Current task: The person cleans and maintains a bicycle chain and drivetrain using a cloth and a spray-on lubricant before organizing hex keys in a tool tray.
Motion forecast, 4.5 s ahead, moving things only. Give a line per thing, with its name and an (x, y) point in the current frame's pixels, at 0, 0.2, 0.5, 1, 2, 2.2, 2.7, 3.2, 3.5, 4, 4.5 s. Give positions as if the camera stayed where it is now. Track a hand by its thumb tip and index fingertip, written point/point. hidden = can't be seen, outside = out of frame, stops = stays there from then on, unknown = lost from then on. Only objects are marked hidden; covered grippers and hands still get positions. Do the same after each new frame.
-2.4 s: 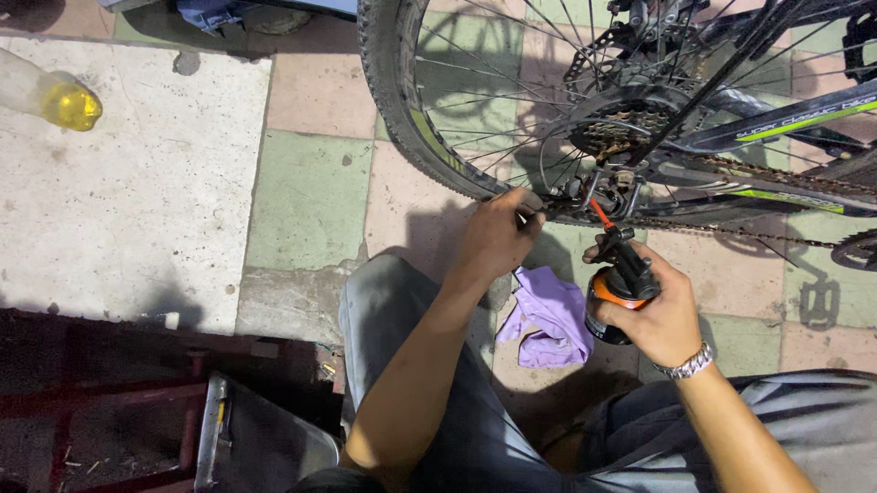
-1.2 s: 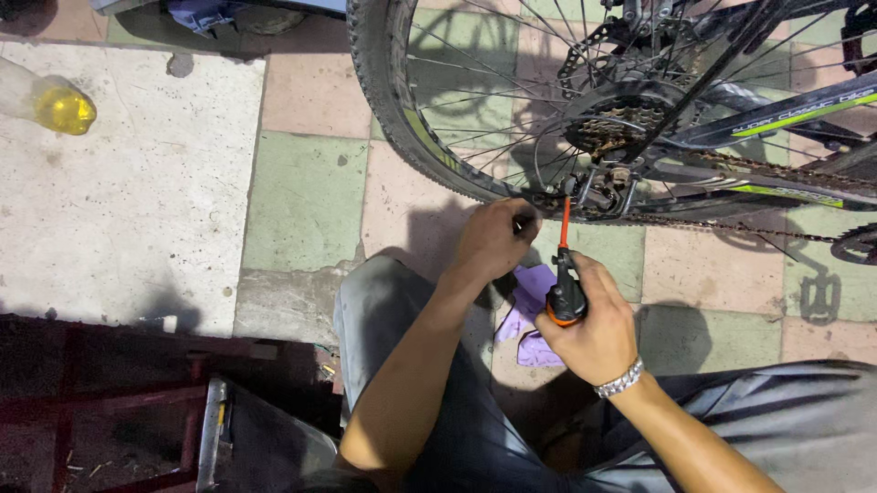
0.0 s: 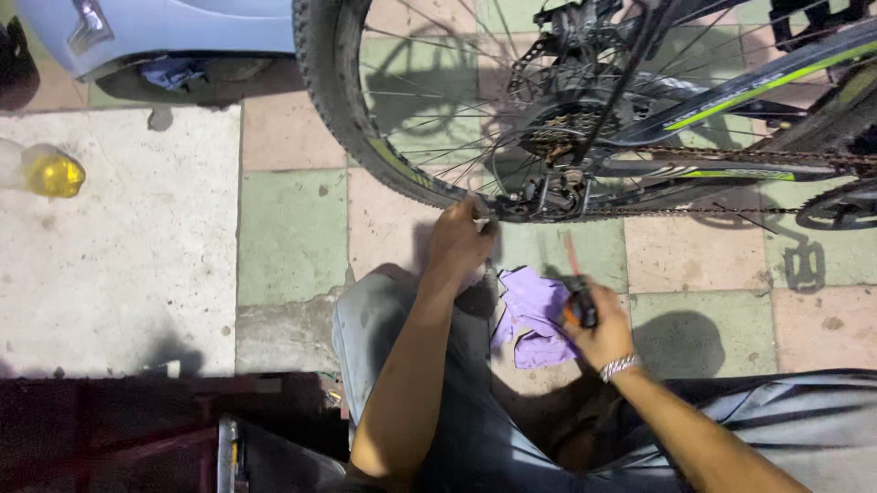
orange and black spray can with red straw: (580, 310) (605, 297) (623, 307) stops
left hand: (496, 225)/(483, 213) (512, 215)/(497, 206) (510, 192)/(488, 174) (498, 183)/(490, 176) stops
right hand: (557, 323)/(575, 279) (585, 307)/(618, 276) (603, 279)/(653, 260) (571, 206)/(579, 185) (570, 207)/(577, 191) (569, 206)/(581, 193) (570, 205)/(582, 187) (570, 207)/(588, 194) (571, 206)/(587, 186) stops

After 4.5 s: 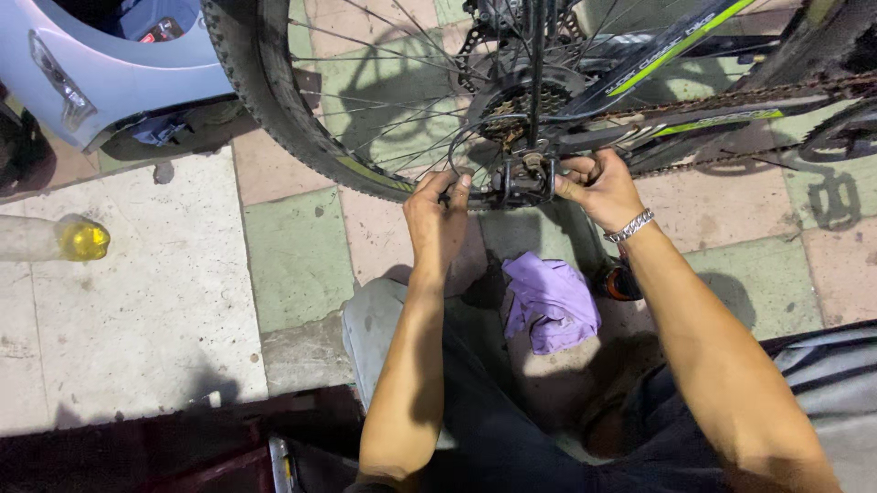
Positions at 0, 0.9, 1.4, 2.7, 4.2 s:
purple cloth: (551, 303) (551, 303) (551, 303) (551, 303) (575, 283)
left hand: (465, 177)/(460, 170) (466, 179)/(459, 172) (464, 180)/(456, 175) (464, 178)/(456, 176) (569, 281)/(564, 256)
right hand: (556, 181)/(570, 160) (553, 182)/(573, 165) (554, 180)/(578, 167) (547, 188)/(554, 166) (632, 287)/(638, 276)

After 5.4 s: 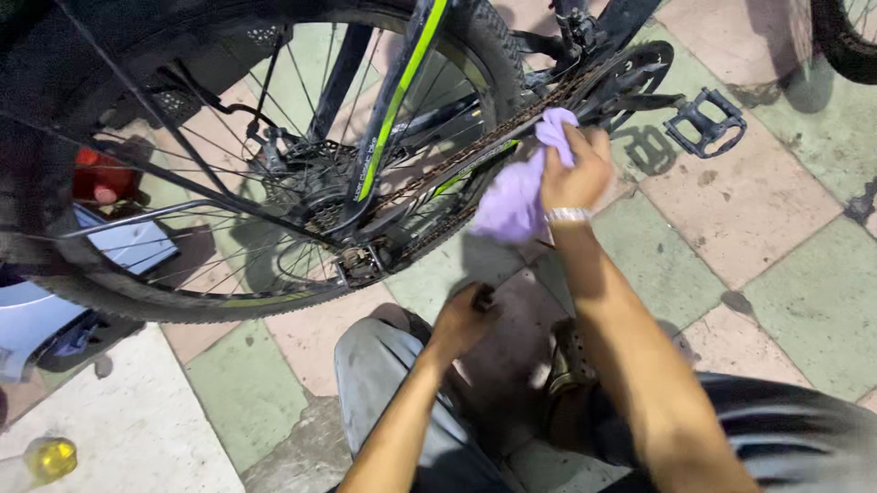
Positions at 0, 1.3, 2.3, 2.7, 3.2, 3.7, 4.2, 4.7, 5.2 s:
purple cloth: (521, 189) (385, 260) (442, 223) (519, 191) (507, 181) (397, 253) (432, 335) (266, 235) (396, 323)
left hand: (498, 313)/(488, 291) (405, 315)/(399, 309) (427, 335)/(423, 330) (441, 347)/(434, 341) (454, 352)/(450, 341) (450, 366)/(446, 350) (430, 362)/(407, 332) (314, 271)/(275, 244) (379, 330)/(370, 319)
right hand: (556, 149)/(570, 126) (393, 246)/(386, 215) (460, 199)/(440, 177) (532, 173)/(559, 123) (499, 189)/(518, 134) (390, 259)/(377, 220) (416, 326)/(409, 302) (434, 330)/(430, 319) (420, 318)/(424, 308)

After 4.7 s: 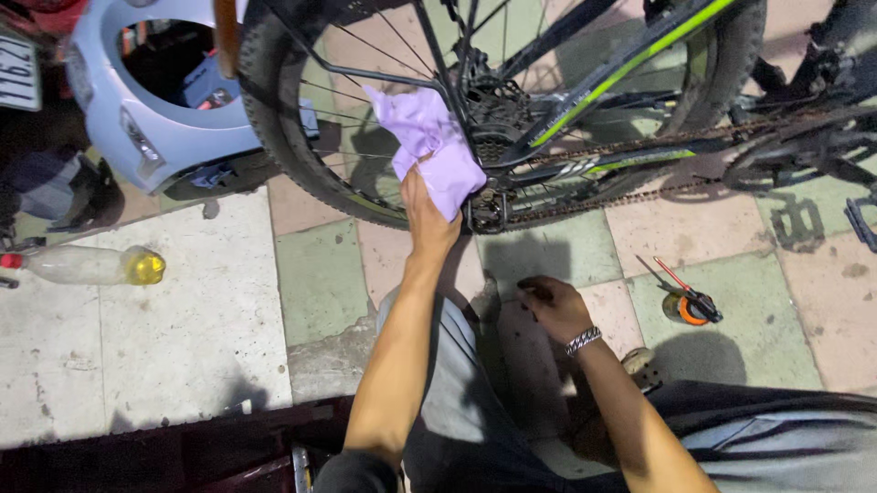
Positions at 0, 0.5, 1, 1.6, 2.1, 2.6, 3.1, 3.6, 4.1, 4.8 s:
orange and black spray can with red straw: (692, 308) (692, 308) (692, 308) (680, 309) (715, 359) outside hidden hidden hidden hidden
purple cloth: (430, 144) (484, 275) (539, 291) (698, 420) (777, 470) outside hidden hidden hidden hidden
left hand: (452, 195)/(435, 156) (468, 275)/(462, 262) (555, 319)/(538, 297) (681, 322)/(707, 301) (703, 389)/(704, 332) outside unknown
right hand: (524, 295)/(522, 284) (517, 279)/(520, 272) (544, 297)/(554, 304) (713, 428)/(727, 407) outside/(808, 483) outside unknown

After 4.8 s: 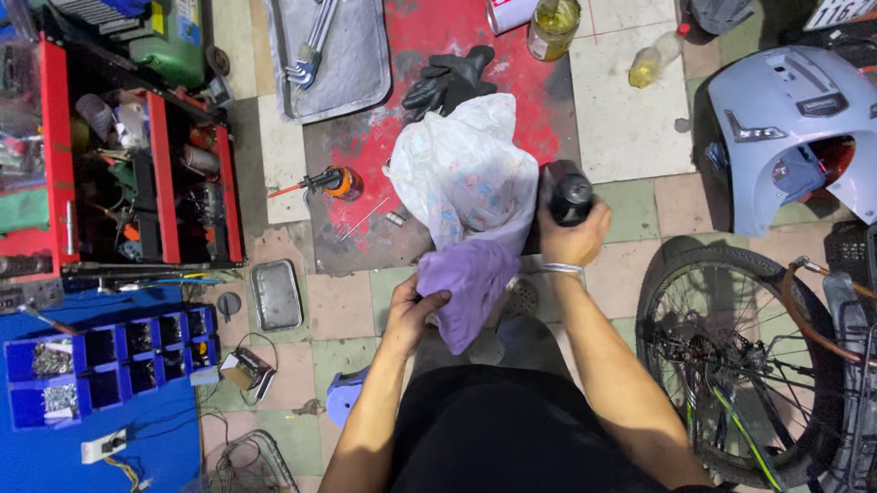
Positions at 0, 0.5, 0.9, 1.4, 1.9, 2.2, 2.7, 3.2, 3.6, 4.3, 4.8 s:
purple cloth: (466, 285) (529, 216) (447, 271) (436, 281) (438, 283) (423, 284) (392, 197) (391, 212) (419, 236) (402, 219) (367, 216)
black oil bottle with red label: (565, 196) (562, 254) (496, 252) (470, 264) (477, 258) (456, 271) (471, 233) (453, 257) (464, 309) (466, 280) (445, 271)
left hand: (446, 298)/(447, 275) (526, 249)/(507, 208) (477, 258)/(491, 239) (462, 250)/(469, 232) (475, 268)/(487, 248) (453, 262)/(476, 248) (440, 240)/(444, 228) (437, 233)/(431, 213) (435, 264)/(447, 233) (407, 220)/(417, 204) (387, 225)/(403, 221)
right hand: (544, 207)/(592, 200) (539, 266)/(569, 250) (478, 283)/(511, 251) (447, 290)/(481, 264) (465, 289)/(515, 251) (464, 316)/(456, 222) (454, 256)/(469, 220) (433, 268)/(445, 230) (466, 313)/(439, 230) (462, 286)/(459, 244) (444, 286)/(441, 244)

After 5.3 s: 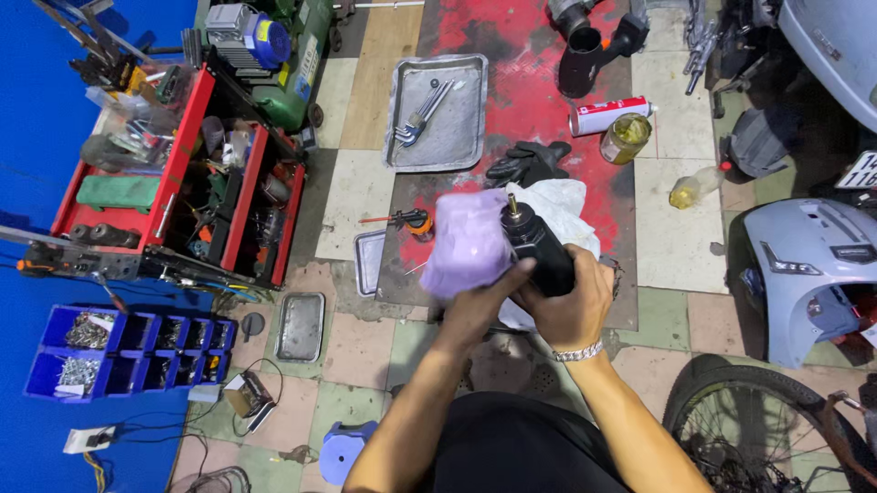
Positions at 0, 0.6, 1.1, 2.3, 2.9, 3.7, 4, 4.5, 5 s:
purple cloth: (467, 244) (492, 282) (504, 291) outside outside (238, 431) (218, 432) (236, 421) (262, 452)
black oil bottle with red label: (539, 253) (530, 252) (538, 268) (270, 489) outside (218, 406) (234, 397) (222, 412) (217, 418)
left hand: (516, 269)/(521, 263) (493, 271)/(482, 252) (515, 263)/(504, 253) (283, 484)/(300, 455) outside (230, 417)/(227, 422) (218, 406)/(203, 413) (248, 404)/(241, 396) (253, 471)/(253, 463)
right hand: (511, 281)/(561, 248) (505, 274)/(550, 247) (530, 286)/(555, 260) outside/(276, 457) outside (219, 412)/(217, 396) (234, 404)/(234, 387) (223, 420)/(221, 406) (222, 423)/(215, 409)

